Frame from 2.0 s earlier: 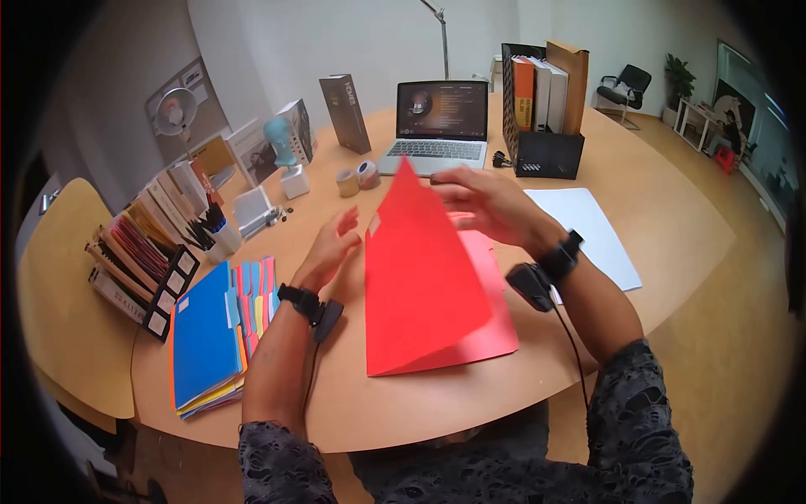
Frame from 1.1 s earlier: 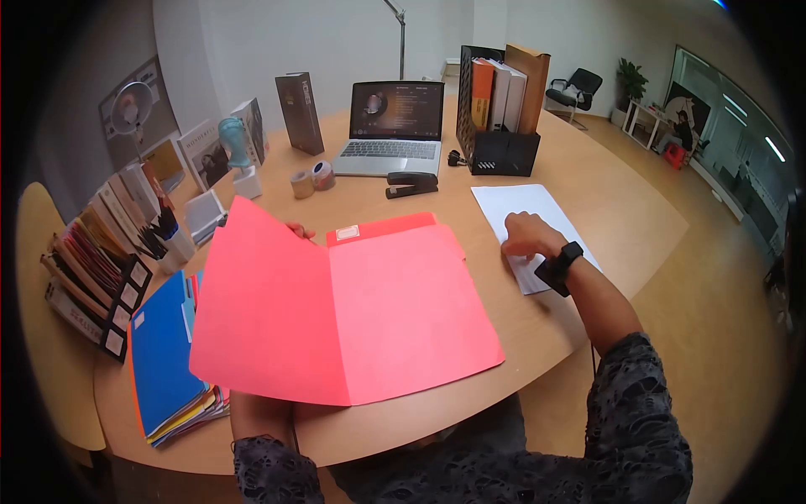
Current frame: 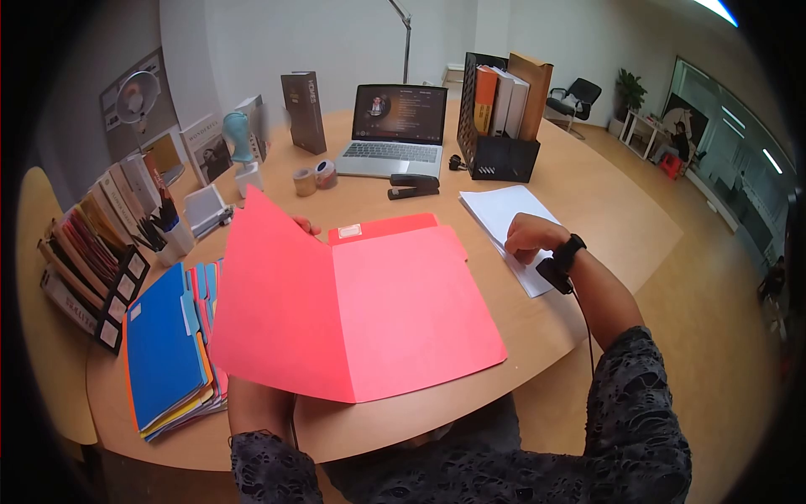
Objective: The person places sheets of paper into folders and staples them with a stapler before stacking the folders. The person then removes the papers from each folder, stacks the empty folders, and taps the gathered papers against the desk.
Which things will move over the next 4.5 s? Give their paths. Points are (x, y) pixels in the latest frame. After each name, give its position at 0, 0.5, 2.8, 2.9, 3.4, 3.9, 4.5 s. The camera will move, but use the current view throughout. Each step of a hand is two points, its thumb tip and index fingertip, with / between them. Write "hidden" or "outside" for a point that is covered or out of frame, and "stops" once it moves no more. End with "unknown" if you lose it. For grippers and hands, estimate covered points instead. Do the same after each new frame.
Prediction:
red folder: (363, 312) (360, 309) (326, 310) (325, 311) (332, 309) stops
white paper sheet: (510, 224) (519, 193) (400, 297) stops
left hand: (316, 247)/(316, 223) (311, 257)/(311, 234) (308, 238)/(305, 220) (316, 237)/(311, 220) (316, 224)/(322, 222) (313, 219)/(322, 222) (314, 217)/(326, 222)
right hand: (514, 249)/(517, 253) (525, 179)/(525, 190) (456, 277)/(465, 286) (458, 276)/(466, 287) (460, 279)/(469, 286) (464, 284)/(470, 288) (464, 267)/(469, 271)

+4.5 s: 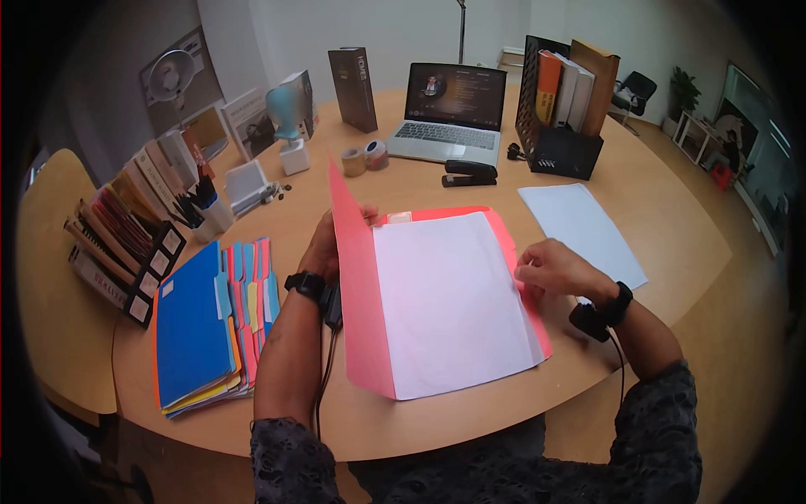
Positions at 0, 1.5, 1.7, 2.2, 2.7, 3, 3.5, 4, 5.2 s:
red folder: (375, 305) (385, 289) (385, 297) (382, 291) (463, 294) (458, 290) (430, 255) (177, 289) (185, 333)
red folder: (443, 213) (443, 213) (443, 213) (443, 213) (443, 213) (443, 213) (443, 213) (443, 213) (459, 290)
black stapler: (470, 174) (424, 211) (421, 220) (434, 193) (465, 174) stops
left hand: (361, 205)/(373, 211) (363, 206)/(372, 212) (364, 208)/(373, 213) (359, 205)/(370, 211) (378, 214)/(379, 204) (374, 204)/(374, 191) (357, 234)/(362, 224) (133, 304)/(141, 296) (376, 238)/(379, 244)
right hand: (520, 273)/(524, 278) (435, 209)/(418, 204) (434, 216)/(418, 211) (440, 193)/(434, 190) (503, 173)/(502, 162) (509, 227)/(505, 233) (490, 216)/(484, 205) (497, 207)/(491, 213) (514, 211)/(513, 214)

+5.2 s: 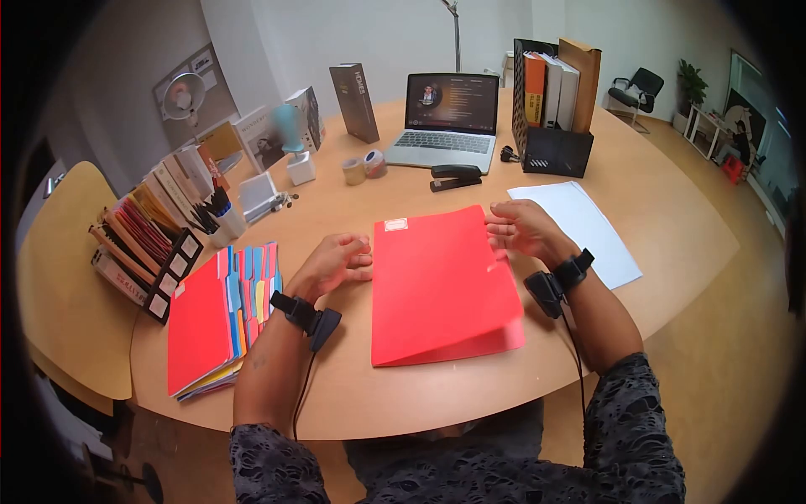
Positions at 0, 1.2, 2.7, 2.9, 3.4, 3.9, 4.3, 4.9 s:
red folder: (443, 285) (444, 278) (409, 300) (420, 301) (427, 300) (409, 305) (360, 304) (352, 306)
white paper sheets: (584, 231) (584, 231) (572, 239) (571, 239) (558, 228) (494, 184) (436, 292) (437, 293)
left hand: (366, 238)/(370, 243) (375, 238)/(380, 230) (334, 229)/(348, 227) (343, 221)/(350, 227) (345, 224)/(344, 229) (336, 220)/(339, 228) (329, 225)/(341, 232) (341, 226)/(349, 235)
right hand: (491, 207)/(492, 211) (475, 210)/(470, 218) (595, 233)/(608, 223) (594, 234)/(605, 224) (592, 222)/(593, 217) (537, 162)/(527, 147) (470, 258)/(469, 248) (470, 261)/(474, 256)

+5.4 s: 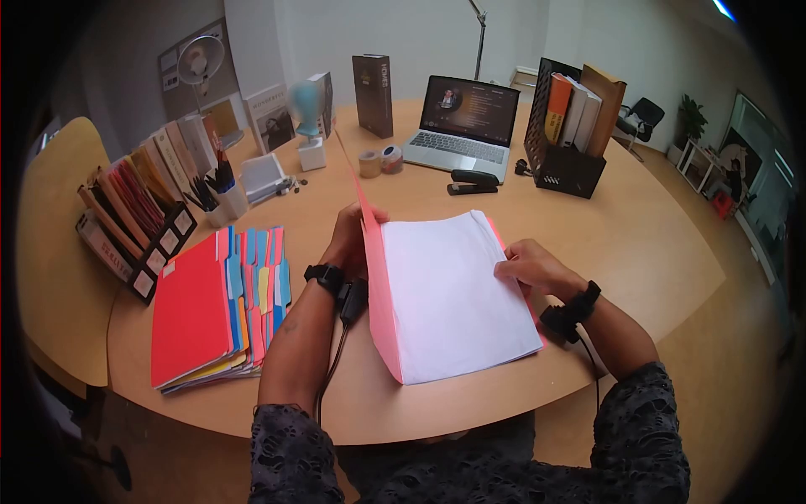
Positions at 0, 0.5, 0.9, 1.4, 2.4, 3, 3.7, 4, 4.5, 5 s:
red folder: (380, 297) (374, 299) (368, 296) (369, 300) (406, 291) (476, 278) (350, 285) (209, 284) (208, 307) (323, 284)
black stapler: (474, 183) (474, 183) (462, 181) (435, 212) (439, 209) (457, 196) (473, 184) stops
stack of colored folders: (236, 306) (236, 306) (236, 306) (236, 306) (236, 306) (236, 306) (236, 306) (236, 306) (264, 314) (343, 348)
left hand: (372, 209)/(384, 215) (373, 211)/(382, 216) (369, 209)/(377, 216) (376, 210)/(381, 216) (383, 210)/(389, 216) (405, 215)/(399, 207) (266, 203)/(265, 189) (157, 257)/(165, 260) (173, 289)/(174, 296) (251, 261)/(253, 273)
right hand: (499, 270)/(503, 272) (503, 231)/(508, 219) (467, 179)/(461, 168) (441, 214)/(430, 205) (441, 207)/(436, 201) (524, 192)/(514, 201) (407, 249)/(398, 239) (253, 247)/(250, 236) (269, 255)/(281, 262) (366, 235)/(375, 251)

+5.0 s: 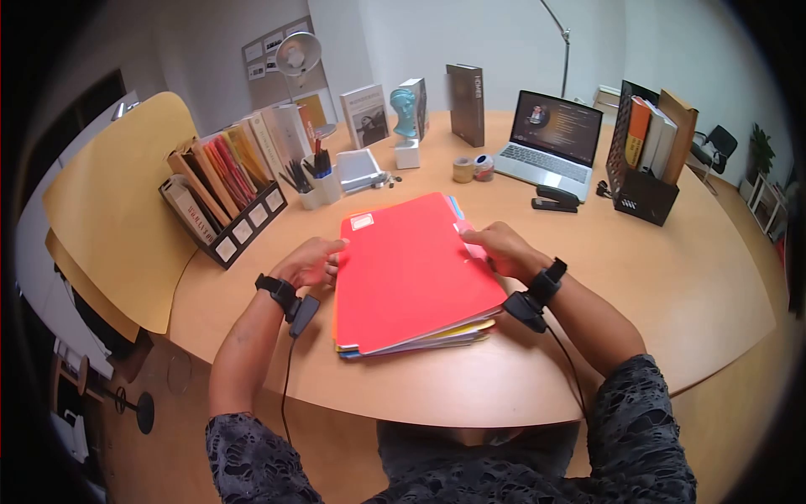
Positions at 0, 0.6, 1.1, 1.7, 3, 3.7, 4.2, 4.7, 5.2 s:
red folder: (413, 272) (498, 271) (551, 187) (557, 215) (556, 215) (532, 269) (526, 285) stops
stack of colored folders: (422, 333) (498, 350) (556, 174) (567, 198) (566, 202) (538, 280) (531, 294) stops
left hand: (345, 242)/(345, 253) (434, 244)/(438, 250) (481, 157)/(481, 140) (498, 139)/(461, 101) (494, 178)/(487, 170) (488, 239)/(480, 264) (474, 248)/(461, 271) (470, 242)/(457, 258) (475, 252)/(462, 266)
right hand: (461, 232)/(465, 248) (550, 264)/(543, 253) (609, 205)/(609, 172) (609, 197)/(626, 156) (612, 202)/(623, 173) (575, 257)/(568, 253) (576, 266)/(580, 281) (598, 243)/(595, 254) (602, 236)/(595, 240)

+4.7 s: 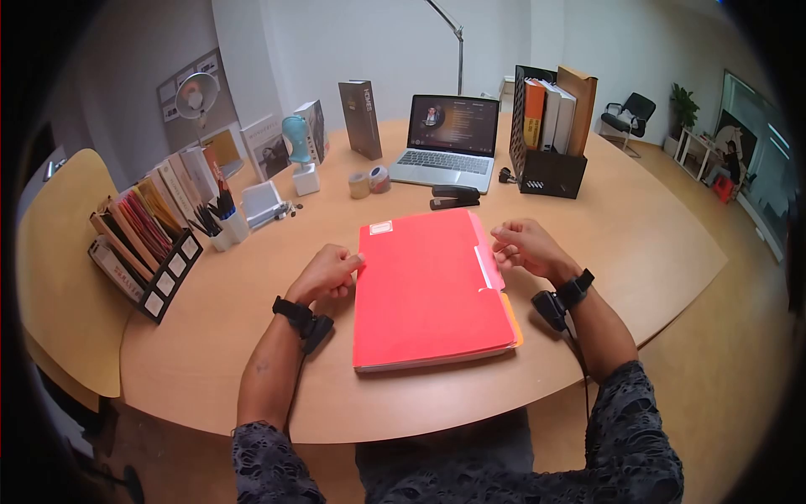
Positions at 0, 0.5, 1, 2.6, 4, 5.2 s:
red folder: (428, 287) (428, 287) (432, 290) (331, 286) (386, 298) (294, 277)
white paper sheets: hidden hidden hidden (430, 289) (496, 232) (554, 261)
left hand: (363, 257)/(354, 274) (370, 266)/(359, 282) (371, 266)/(360, 285) (331, 219)/(343, 224) (341, 215)/(347, 220) (246, 240)/(248, 237)
right hand: (494, 231)/(495, 243) (493, 223)/(489, 229) (490, 214)/(486, 221) (479, 197)/(472, 210) (542, 214)/(537, 211) (594, 239)/(593, 237)

